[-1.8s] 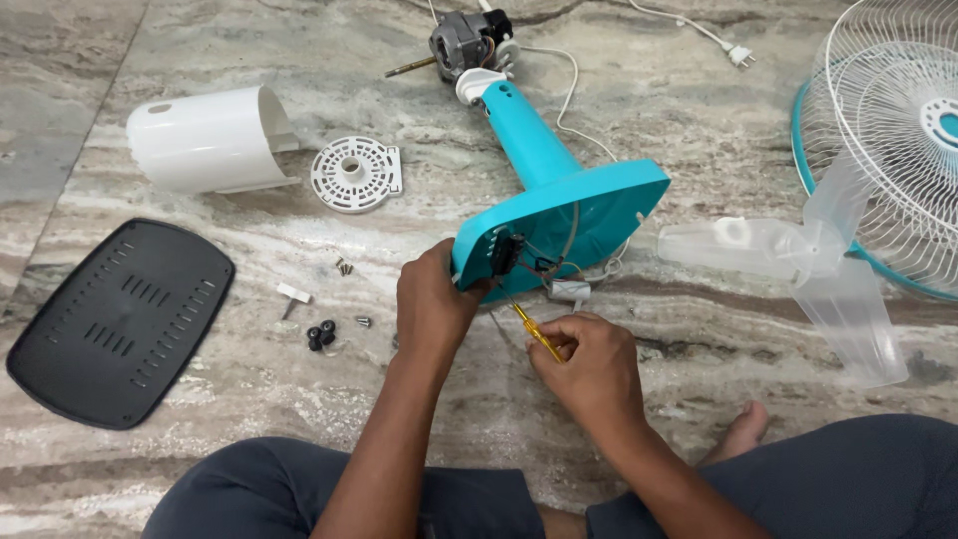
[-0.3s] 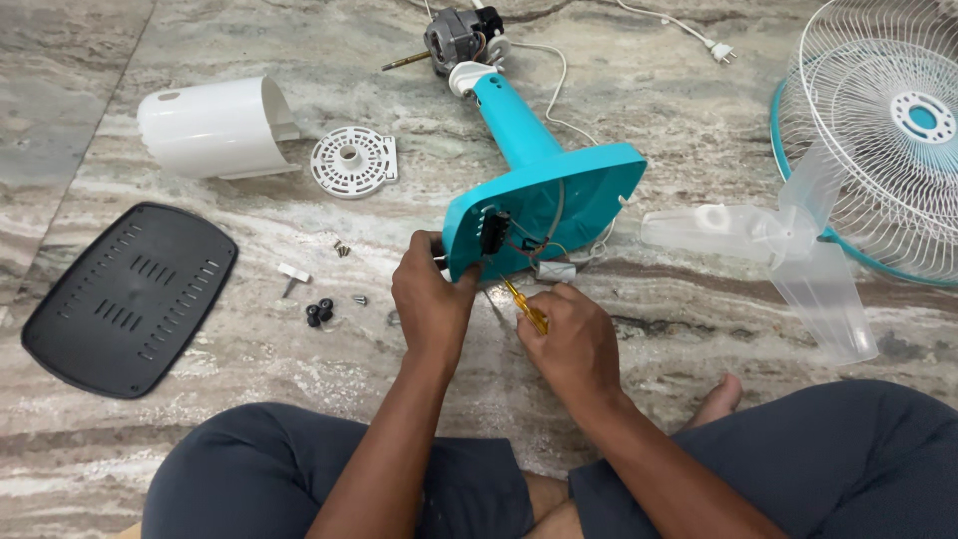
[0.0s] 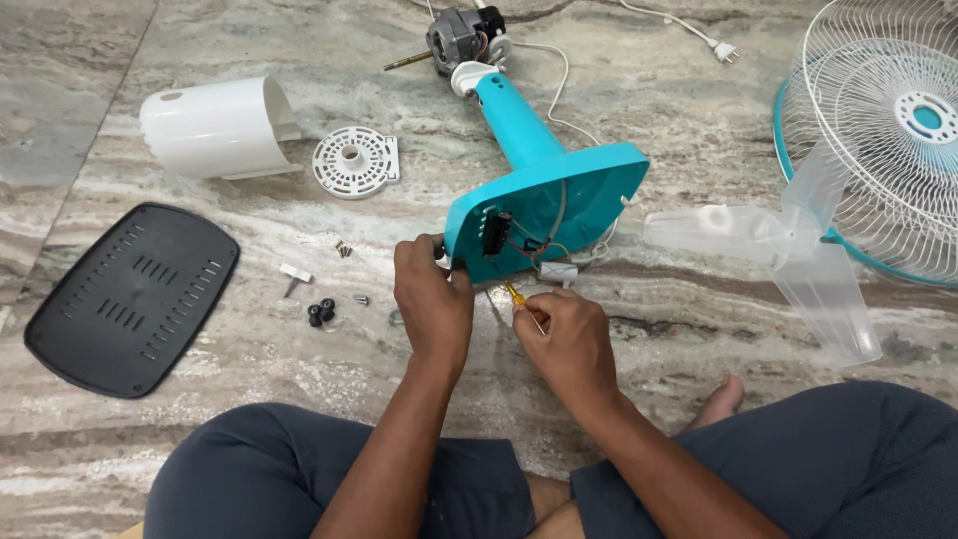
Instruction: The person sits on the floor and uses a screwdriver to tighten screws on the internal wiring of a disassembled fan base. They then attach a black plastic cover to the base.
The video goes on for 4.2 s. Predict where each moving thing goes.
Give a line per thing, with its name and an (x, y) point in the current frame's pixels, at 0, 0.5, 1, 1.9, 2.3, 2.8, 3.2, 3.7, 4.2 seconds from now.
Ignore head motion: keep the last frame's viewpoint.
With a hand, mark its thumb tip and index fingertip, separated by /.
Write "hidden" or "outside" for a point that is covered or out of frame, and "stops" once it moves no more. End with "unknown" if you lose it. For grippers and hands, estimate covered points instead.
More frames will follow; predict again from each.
right hand: (519, 312)/(524, 307) (513, 313)/(529, 298) (510, 308)/(516, 321) (525, 305)/(527, 305) (523, 314)/(538, 297) (533, 301)/(527, 311) (526, 311)/(538, 292) stops

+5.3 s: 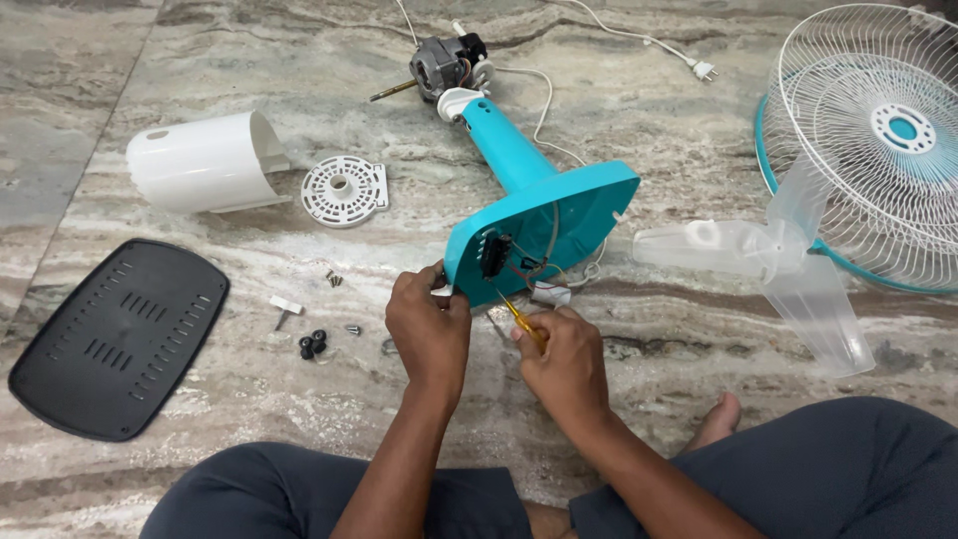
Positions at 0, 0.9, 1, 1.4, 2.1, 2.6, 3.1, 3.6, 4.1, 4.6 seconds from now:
left hand: (452, 296)/(446, 263) (449, 295)/(441, 263) (450, 295)/(442, 264) (450, 295)/(442, 262) (452, 294)/(442, 265) (457, 295)/(443, 265) (457, 294)/(445, 265) (454, 300)/(441, 268) (495, 302)/(482, 306) (498, 295)/(464, 276)
right hand: (517, 332)/(525, 325) (531, 319)/(537, 308) (530, 323)/(533, 313) (537, 315)/(515, 335) (520, 329)/(527, 320) (509, 328)/(512, 330) (522, 330)/(530, 321) (513, 322)/(506, 340) (515, 322)/(508, 343) (524, 334)/(524, 308)

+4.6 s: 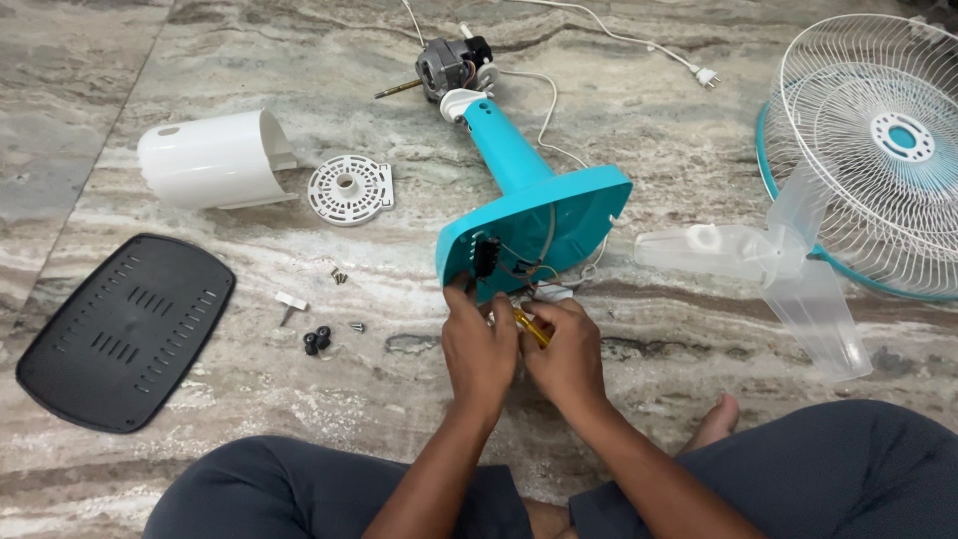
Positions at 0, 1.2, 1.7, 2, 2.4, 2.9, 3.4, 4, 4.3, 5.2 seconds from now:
teal fan stand with motor: (528, 195) (526, 202) (527, 201) (529, 199) (527, 198) (524, 202) (523, 203) (522, 200) (517, 198) (504, 199)
yellow screwdriver: (528, 325) (515, 318) (514, 317) (510, 314) (512, 324) (511, 312) (527, 319) (516, 326) (549, 312) (713, 251)
left hand: (500, 294)/(467, 275) (469, 290)/(472, 272) (447, 292)/(478, 271) (454, 289)/(485, 278) (452, 291)/(481, 276) (455, 291)/(468, 270) (454, 293)/(464, 267) (455, 292)/(463, 277) (468, 300)/(462, 282) (463, 312)/(449, 295)
right hand: (526, 333)/(526, 308) (520, 332)/(526, 326) (517, 329)/(524, 336) (509, 321)/(518, 345) (520, 315)/(514, 339) (518, 320)/(512, 329) (525, 328)/(531, 310) (533, 327)/(520, 327) (559, 324)/(547, 312) (661, 260)/(665, 255)

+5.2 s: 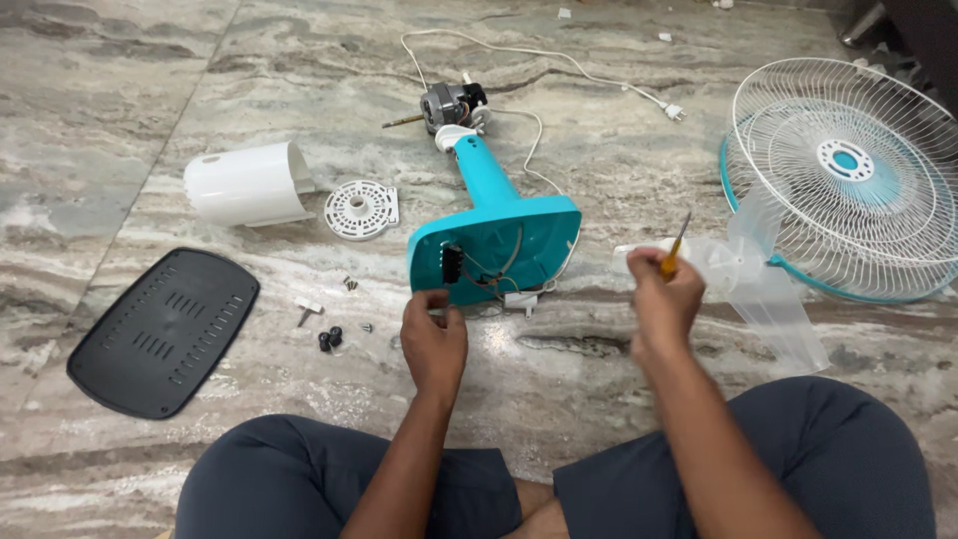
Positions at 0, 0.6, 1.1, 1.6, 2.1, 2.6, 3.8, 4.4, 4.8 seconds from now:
yellow screwdriver: (674, 252) (585, 290) (573, 295) (573, 287) (575, 281) (571, 266) (557, 250) stops
white cylindrical capacitor: (521, 301) (521, 301) (528, 295) (526, 308) (515, 267) (508, 246) (498, 235) (498, 231) (492, 225)
left hand: (454, 310)/(442, 295) (503, 335)/(507, 304) (514, 336)/(513, 293) (517, 329)/(514, 297) (523, 292)/(506, 279) (520, 268)/(501, 257) (508, 259)/(500, 251) (499, 257)/(484, 251) (488, 253)/(478, 243)
right hand: (629, 260)/(633, 256) (591, 307)/(594, 298) (590, 309)/(588, 299) (570, 296)/(573, 293) (568, 289)/(570, 288) (550, 272)/(550, 273) (526, 253)/(527, 249) (514, 253)/(519, 248) (519, 245)/(526, 240)

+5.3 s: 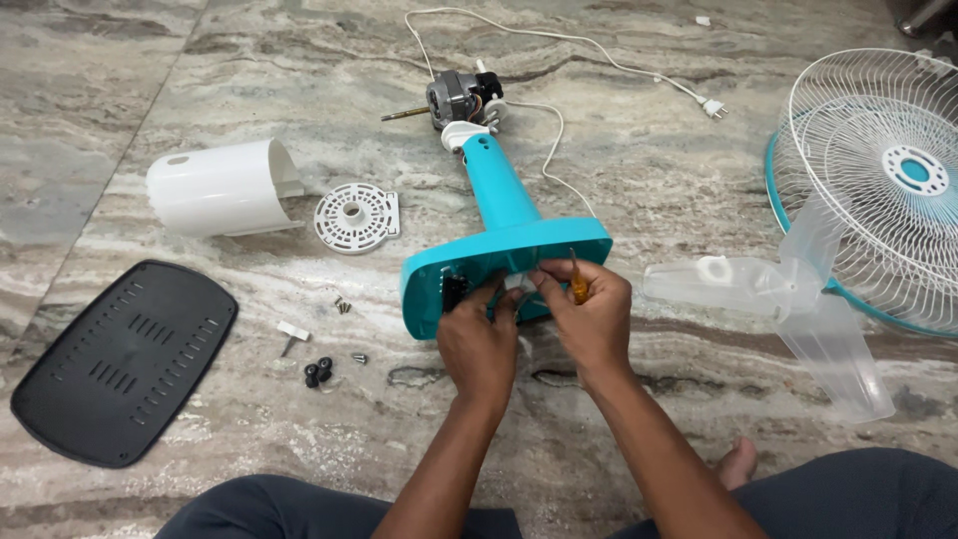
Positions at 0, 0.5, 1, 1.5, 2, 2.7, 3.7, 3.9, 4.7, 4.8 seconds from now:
yellow screwdriver: (578, 283) (568, 283) (557, 274) (564, 278) (561, 279) (559, 278) (552, 280) (543, 293) (553, 329) (551, 328)
right hand: (535, 273)/(536, 271) (527, 283)/(525, 277) (524, 277)/(520, 274) (528, 279)/(522, 274) (522, 281)/(518, 275) (520, 278)/(520, 276) (518, 283)/(529, 275) (523, 300)/(530, 270) (545, 344)/(558, 323) (547, 346)/(559, 326)

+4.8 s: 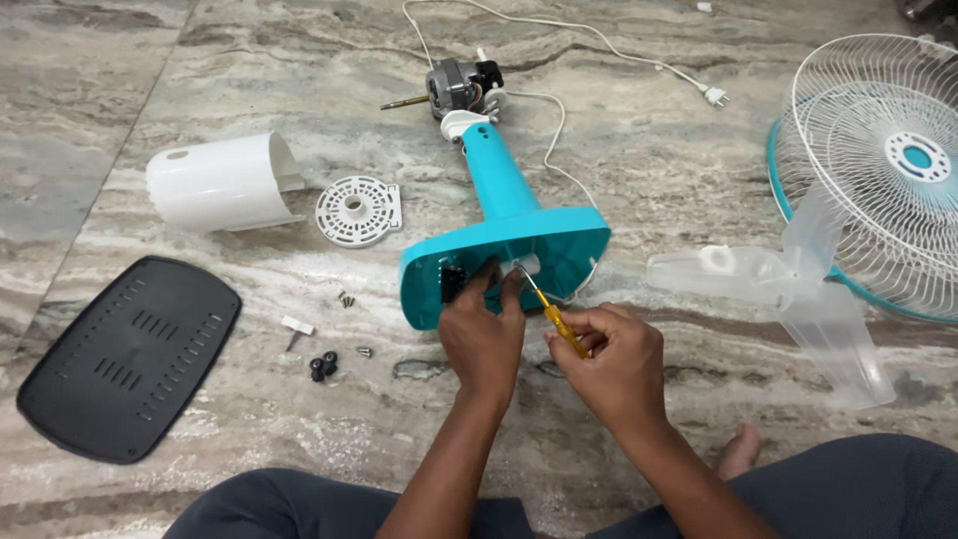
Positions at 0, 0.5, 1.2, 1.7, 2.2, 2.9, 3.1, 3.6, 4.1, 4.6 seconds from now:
yellow screwdriver: (555, 317) (557, 319) (555, 321) (545, 303) (553, 311) (539, 301) (539, 298) (543, 302) stops
left hand: (514, 274)/(496, 264) (516, 275)/(498, 267) (516, 276)/(497, 267) (516, 275)/(496, 266) (514, 275)/(496, 266) (516, 278)/(496, 273) (517, 277)/(495, 276) (513, 271)/(510, 262) (501, 274)/(460, 224) (500, 277)/(456, 218)
right hand: (551, 335)/(563, 316) (556, 334)/(566, 319) (553, 331)/(560, 314) (554, 312)/(561, 301) (551, 326)/(565, 313) (546, 317)/(556, 334) (548, 314)/(554, 330) (546, 314)/(551, 317) (543, 324)/(563, 303) (543, 324)/(555, 317)

